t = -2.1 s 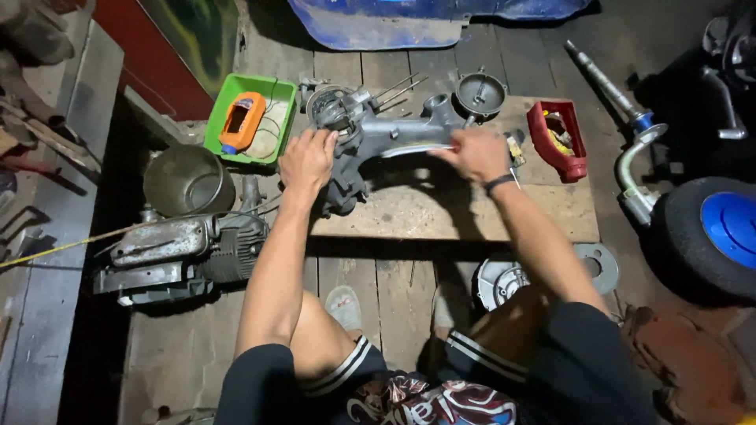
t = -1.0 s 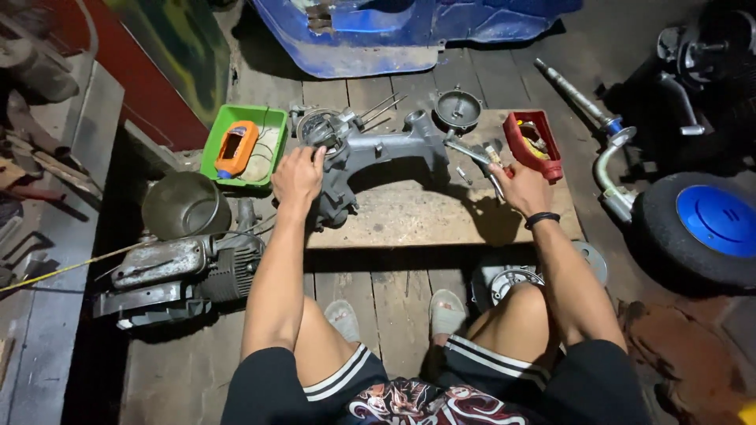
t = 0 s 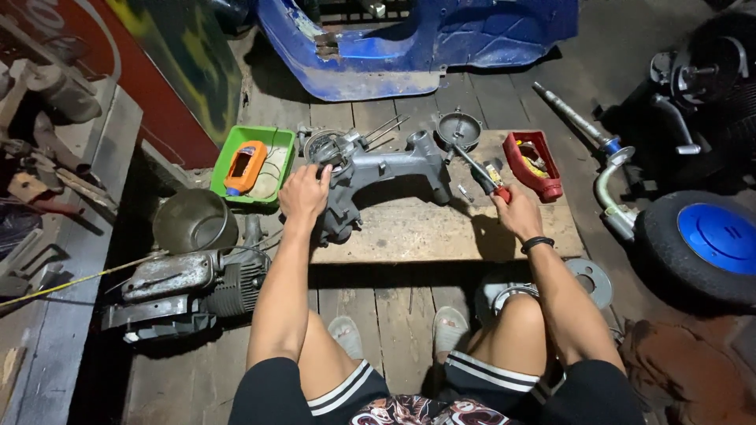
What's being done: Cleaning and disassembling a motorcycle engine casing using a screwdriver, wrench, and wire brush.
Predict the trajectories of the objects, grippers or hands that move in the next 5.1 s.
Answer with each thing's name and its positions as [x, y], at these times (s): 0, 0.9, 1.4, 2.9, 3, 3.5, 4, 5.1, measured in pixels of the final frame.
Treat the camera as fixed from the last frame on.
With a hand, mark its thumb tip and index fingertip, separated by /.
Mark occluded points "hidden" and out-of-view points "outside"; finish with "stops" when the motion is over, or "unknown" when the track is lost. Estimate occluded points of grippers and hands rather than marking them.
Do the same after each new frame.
red-handled wire brush: [483, 174] [475, 157] [474, 158] [478, 159] [476, 158] [475, 158] [470, 154] [428, 163]
right hand: [494, 198]/[501, 191] [488, 189]/[492, 168] [489, 189]/[492, 167] [491, 189]/[495, 169] [491, 190]/[493, 167] [489, 188]/[490, 166] [482, 185]/[486, 162] [453, 197]/[442, 176]

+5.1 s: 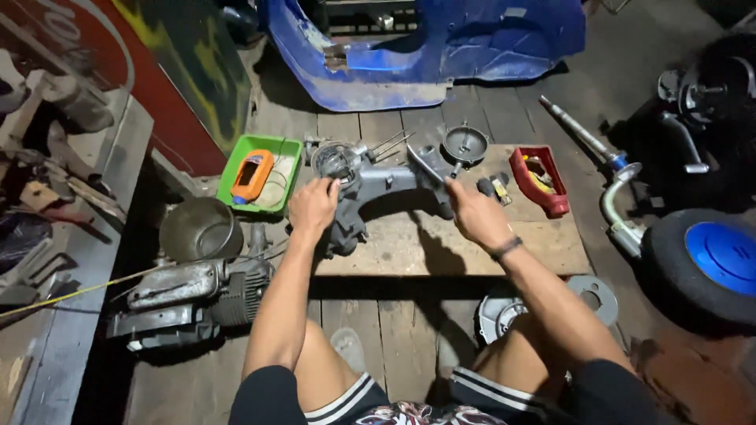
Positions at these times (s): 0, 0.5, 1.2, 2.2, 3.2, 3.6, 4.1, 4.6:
red-handled wire brush: [433, 172] [432, 168] [414, 154] [424, 164] [420, 160] [416, 152] [420, 157] [426, 158]
left hand: [340, 184]/[329, 185] [350, 209]/[337, 185] stops
right hand: [458, 207]/[448, 186] [462, 193]/[452, 181] [433, 170]/[424, 160] [446, 191]/[440, 176] [439, 191]/[438, 175] [433, 170]/[432, 156] [440, 184]/[437, 163] [447, 183]/[444, 168]

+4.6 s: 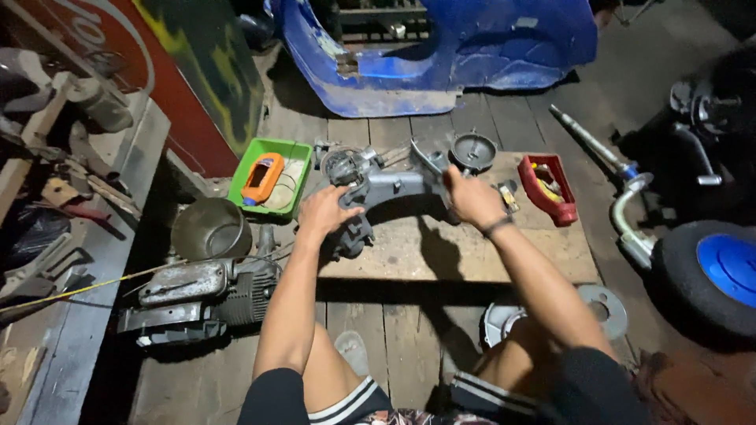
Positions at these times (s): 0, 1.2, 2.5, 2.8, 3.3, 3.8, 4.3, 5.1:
red-handled wire brush: [435, 168] [423, 163] [434, 182] [420, 160] [439, 179] [431, 172] [418, 159] [440, 187]
right hand: [455, 192]/[453, 177] [440, 177]/[436, 169] [452, 215]/[452, 201] [440, 180]/[434, 173] [466, 211]/[458, 197] [454, 201]/[447, 185] [437, 183]/[431, 173] [469, 224]/[462, 203]

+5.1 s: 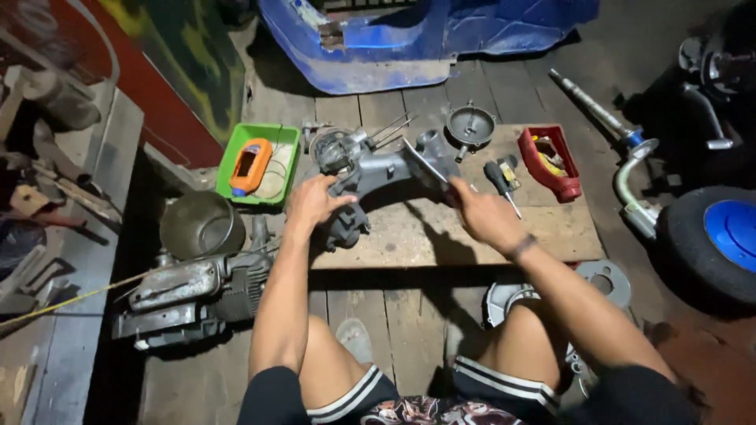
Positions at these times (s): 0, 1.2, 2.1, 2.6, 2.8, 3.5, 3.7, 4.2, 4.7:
red-handled wire brush: [433, 170] [415, 160] [466, 161] [448, 138] [429, 156] [400, 208] [398, 166] [378, 218] [383, 186]
left hand: [354, 201]/[335, 185] [355, 202]/[341, 181] [329, 188]/[322, 179] [339, 181]/[329, 173] [354, 189]/[338, 175] [359, 195]/[343, 185] [360, 196]/[343, 185] [352, 190]/[342, 183] [353, 195]/[343, 187]
right hand: [464, 208]/[456, 187] [434, 195]/[433, 175] [474, 199]/[480, 174] [466, 177]/[463, 159] [427, 202]/[429, 185] [405, 239]/[408, 226] [399, 198]/[404, 186] [386, 248]/[385, 241] [387, 216]/[384, 215]

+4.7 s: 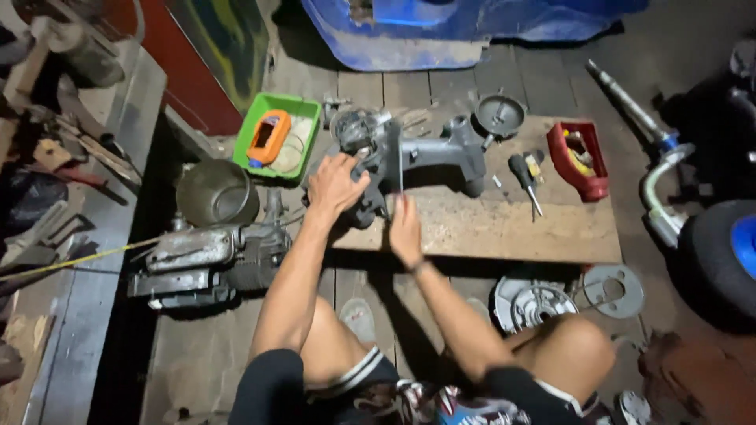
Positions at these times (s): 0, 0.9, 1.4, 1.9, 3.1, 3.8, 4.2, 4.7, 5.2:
red-handled wire brush: [398, 168] [393, 158] [393, 169] [396, 153] [414, 166] [403, 164] [402, 161] [398, 191] [398, 234]
right hand: [400, 199]/[397, 197] [394, 192]/[394, 188] [400, 204]/[404, 203] [400, 189]/[404, 186] [415, 201]/[423, 199] [402, 200]/[408, 200] [399, 194]/[404, 193] [391, 222]/[396, 222] [397, 261]/[401, 262]

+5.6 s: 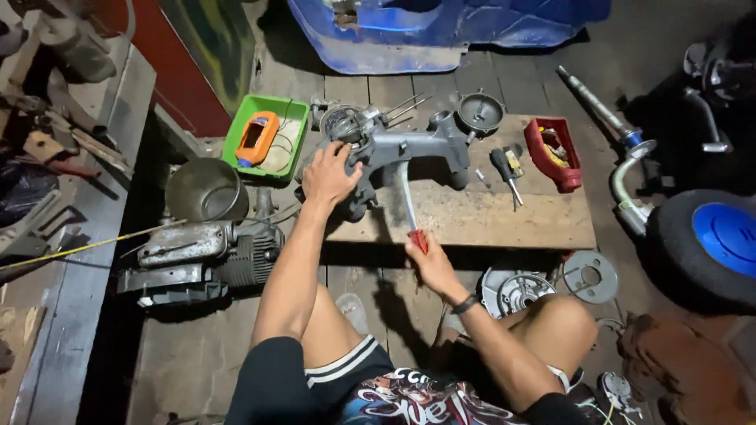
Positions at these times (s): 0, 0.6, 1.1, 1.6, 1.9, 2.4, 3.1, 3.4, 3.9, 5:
red-handled wire brush: [410, 209] [498, 177] [576, 154] [618, 152] [640, 165] [563, 148] [507, 112] [493, 112] [512, 96] [473, 125]
grey metal engine casing: [382, 149] [392, 156] [394, 146] [398, 150] [390, 150] [389, 149] [379, 146] [377, 143] [378, 149] [376, 154]
left hand: [359, 166]/[348, 147] [351, 170]/[347, 152] [421, 187]/[418, 169] [433, 199]/[429, 177] [407, 185]/[405, 167] [407, 180]/[405, 162] [383, 168]/[376, 146] [394, 173]/[392, 150] [374, 167]/[367, 144] [349, 215]/[337, 155]
right hand: [407, 247]/[411, 245] [512, 215]/[526, 206] [549, 200]/[565, 191] [562, 202]/[576, 192] [579, 215]/[592, 203] [525, 188]/[530, 195] [484, 150]/[491, 155] [475, 154]/[484, 157] [492, 134]/[499, 137] [464, 150]/[470, 158]

